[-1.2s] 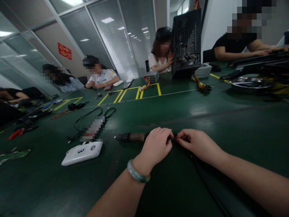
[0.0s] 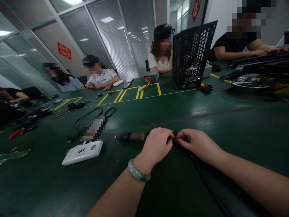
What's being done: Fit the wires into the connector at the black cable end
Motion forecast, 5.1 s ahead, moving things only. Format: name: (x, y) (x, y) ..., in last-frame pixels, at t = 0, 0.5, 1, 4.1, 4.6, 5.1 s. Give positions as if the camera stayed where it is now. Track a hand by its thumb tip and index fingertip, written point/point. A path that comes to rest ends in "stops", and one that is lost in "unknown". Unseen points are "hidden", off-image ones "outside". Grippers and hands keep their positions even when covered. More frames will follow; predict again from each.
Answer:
dark electric screwdriver with black cable: (144, 137) (144, 137) (145, 137) hidden hidden (205, 139)
left hand: (171, 140)/(174, 138) (171, 140)/(173, 138) (170, 140)/(176, 130) (178, 148)/(179, 134) (178, 148)/(179, 134) (189, 154)/(188, 134)

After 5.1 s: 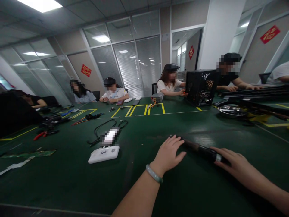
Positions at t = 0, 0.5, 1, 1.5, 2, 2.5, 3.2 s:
dark electric screwdriver with black cable: (199, 149) (154, 150) (155, 151) (155, 148) stops
left hand: (186, 153)/(185, 141) (175, 157)/(177, 136) (177, 151)/(179, 148) (176, 151)/(178, 148) (175, 149)/(176, 147) (176, 151)/(177, 149) (178, 152)/(179, 150)
right hand: (218, 161)/(212, 148) (173, 154)/(167, 143) (192, 167)/(193, 164) (192, 161)/(185, 156) (182, 147)/(182, 149) (184, 152)/(184, 153) (184, 153)/(183, 154)

